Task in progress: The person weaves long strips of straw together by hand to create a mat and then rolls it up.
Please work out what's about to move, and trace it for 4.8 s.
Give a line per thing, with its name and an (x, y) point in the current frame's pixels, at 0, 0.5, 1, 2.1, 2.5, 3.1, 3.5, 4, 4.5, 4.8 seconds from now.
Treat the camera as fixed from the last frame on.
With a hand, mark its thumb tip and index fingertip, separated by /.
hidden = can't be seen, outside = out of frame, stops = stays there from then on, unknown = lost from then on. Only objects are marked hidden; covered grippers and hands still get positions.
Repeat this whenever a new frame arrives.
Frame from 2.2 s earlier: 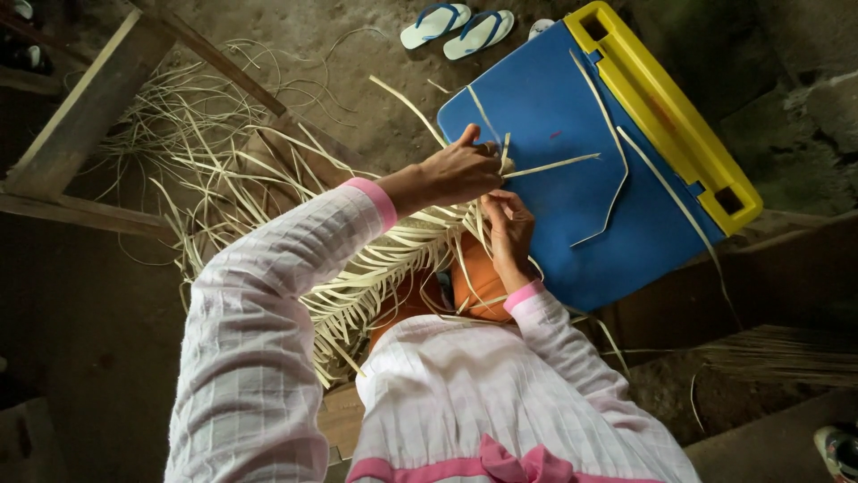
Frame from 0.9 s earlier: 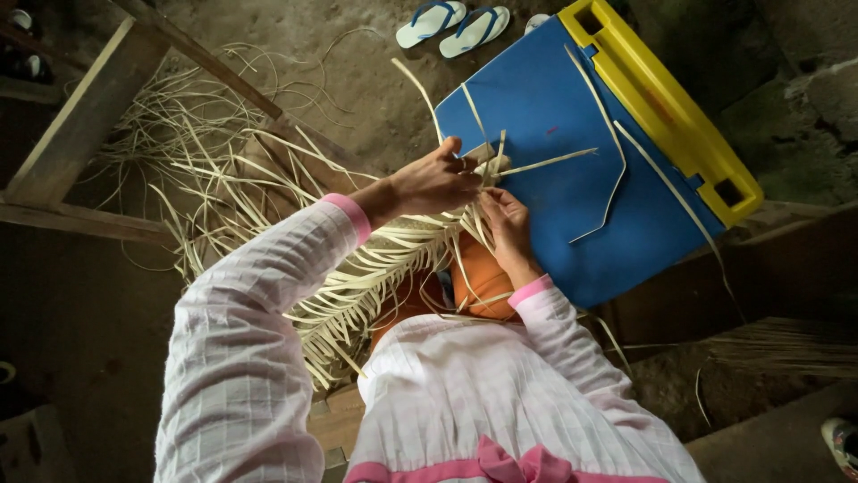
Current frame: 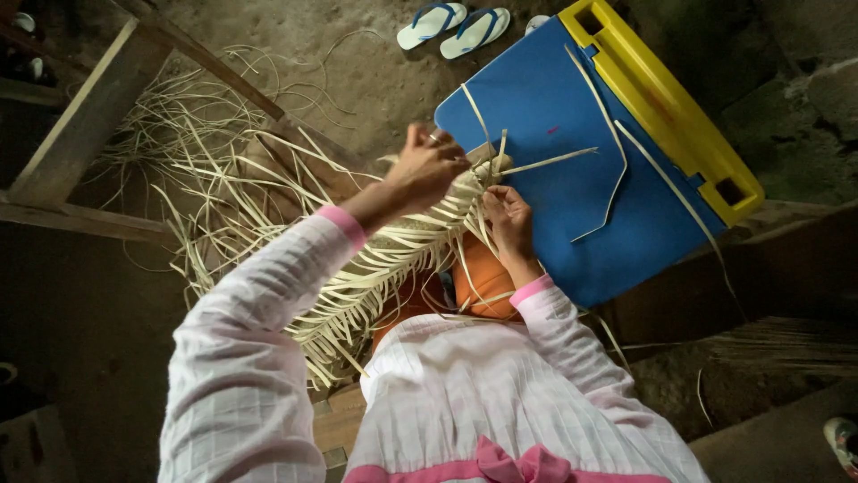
woven straw mat: (375, 262) (385, 259) (387, 261) (387, 259) (388, 259) (388, 260) (387, 263) (351, 269) (348, 275) (342, 275)
left hand: (455, 175)/(456, 177) (474, 190)/(471, 197) (472, 196)/(472, 201) (457, 182)/(457, 188) (476, 182)/(472, 183) (473, 183)/(467, 190) (457, 183)/(457, 188) (470, 219)/(471, 212) (480, 222)/(483, 220) (505, 264)/(505, 266)
right hand: (483, 193)/(484, 190) (486, 197)/(493, 195) (497, 166)/(491, 179) (462, 174)/(472, 171) (463, 176)/(474, 173) (463, 178)/(469, 169) (460, 177)/(469, 176) (465, 182)/(479, 185) (469, 198)/(475, 185) (473, 201)/(474, 187)

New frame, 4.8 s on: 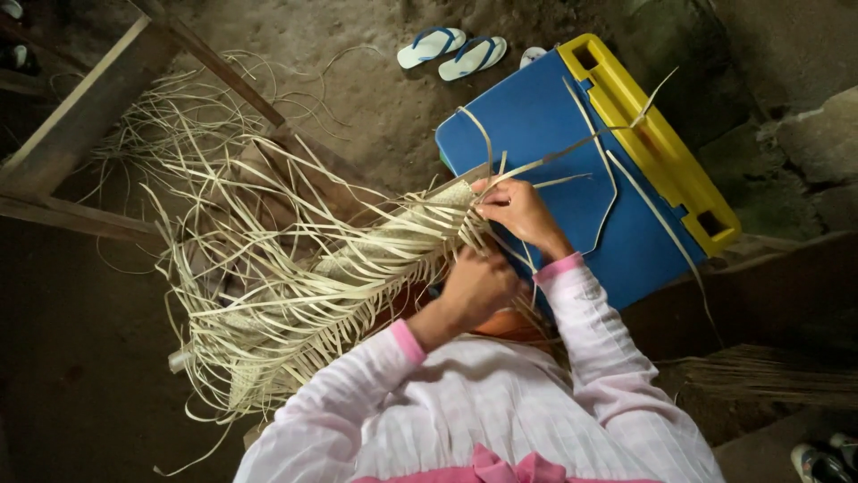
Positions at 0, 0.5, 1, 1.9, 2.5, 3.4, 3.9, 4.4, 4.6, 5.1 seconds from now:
woven straw mat: (343, 275) (339, 275) (340, 269) (334, 266) (323, 271) (304, 282) (327, 274) (356, 257) (337, 259) (372, 245)
left hand: (503, 271)/(502, 274) (487, 209)/(477, 204) (496, 203)/(491, 204) (478, 170)/(470, 170) (454, 227)/(454, 193) (330, 335)/(331, 325) (317, 318)/(318, 308) (342, 268)/(340, 256) (375, 185)/(372, 182) (328, 203)/(323, 220)
right hand: (475, 210)/(476, 197) (473, 219)/(478, 192) (481, 216)/(490, 178) (475, 256)/(499, 209) (595, 231)/(615, 194) (367, 205)/(374, 206) (358, 211)/(358, 212) (357, 233)/(353, 228) (372, 227)/(367, 219) (371, 230)/(352, 211)

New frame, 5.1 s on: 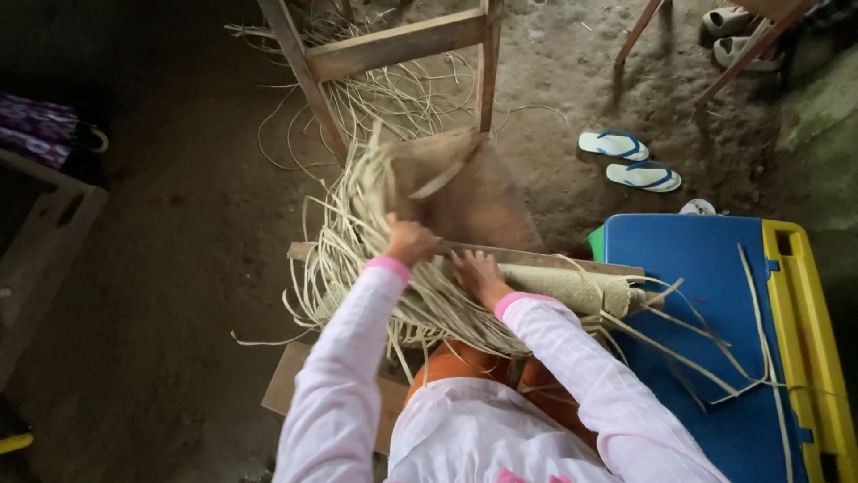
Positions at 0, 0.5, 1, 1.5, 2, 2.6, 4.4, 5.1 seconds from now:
woven straw mat: (449, 293) (461, 287) (485, 236) (698, 237) (830, 185) (853, 147) (804, 179) (728, 119)
left hand: (441, 237)/(427, 247) (369, 293)/(350, 274) (404, 252)/(378, 227) (440, 241)/(407, 198) (420, 244)/(421, 221) (503, 335)/(512, 322) (549, 228)/(553, 218) (519, 85)/(531, 81)
right hand: (455, 279)/(449, 253) (468, 275)/(455, 244) (546, 257)/(565, 202) (780, 236)/(841, 223) outside outside outside/(840, 219) (769, 184)/(763, 134)

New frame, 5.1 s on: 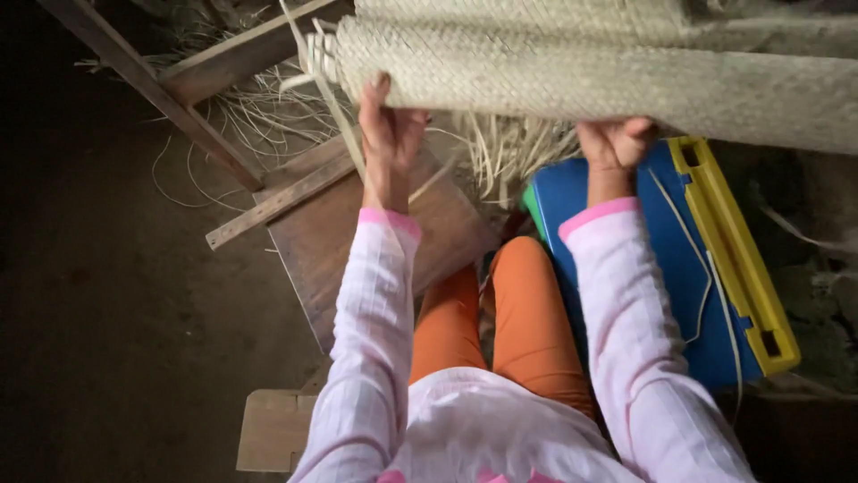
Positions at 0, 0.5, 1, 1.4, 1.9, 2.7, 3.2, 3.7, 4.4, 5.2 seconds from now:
woven straw mat: (590, 67) (518, 210) (530, 226) (510, 226) (478, 225) (469, 240) (459, 242) (465, 234) (461, 236) (455, 245)
left hand: (383, 75)/(398, 68) (385, 252)/(380, 262) (309, 311)/(306, 293) (408, 305)/(402, 268) (455, 293)/(474, 266) (507, 306)/(514, 292) (570, 311)/(593, 283) (597, 264)/(613, 241) (571, 312)/(593, 290) (603, 229)/(611, 201)
right hand: (643, 121)/(627, 74) (583, 249)/(559, 239) (611, 248)/(603, 242) (567, 256)/(562, 246) (527, 277)/(507, 265) (554, 331)/(541, 303) (549, 364)/(552, 316) (557, 365)/(552, 322) (551, 359)/(551, 326) (553, 369)/(541, 327)

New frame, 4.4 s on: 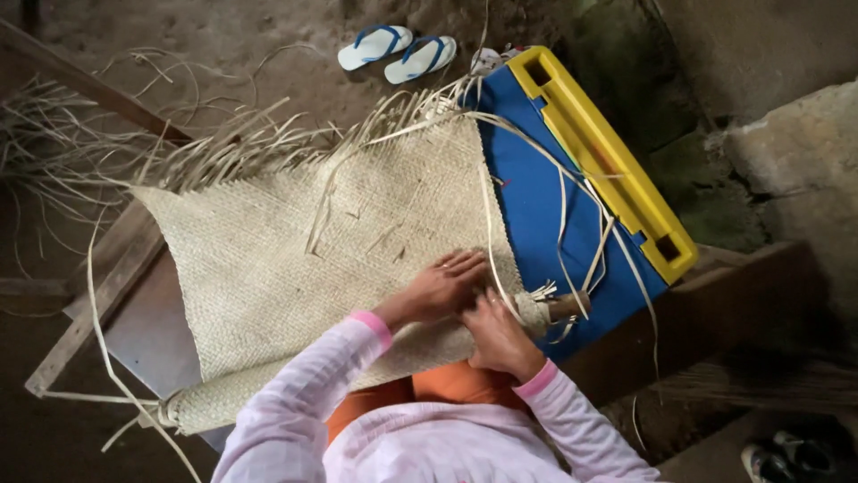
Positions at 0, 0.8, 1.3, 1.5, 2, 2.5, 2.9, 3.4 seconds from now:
woven straw mat: (335, 268) (331, 283) (333, 277) (340, 278) (339, 275) (362, 260) (387, 265) (391, 277)
left hand: (480, 301)/(494, 270) (483, 199)/(483, 162) (508, 268)/(505, 228) (480, 247)/(477, 208) (429, 249)/(412, 204) (483, 294)/(474, 241) (503, 280)/(505, 243) (498, 243)/(494, 209)
right hand: (475, 359)/(465, 323) (478, 372)/(453, 333) (477, 366)/(463, 319) (478, 376)/(456, 318) (482, 379)/(459, 325) (496, 376)/(480, 335) (498, 358)/(494, 316) (480, 267)/(507, 227)

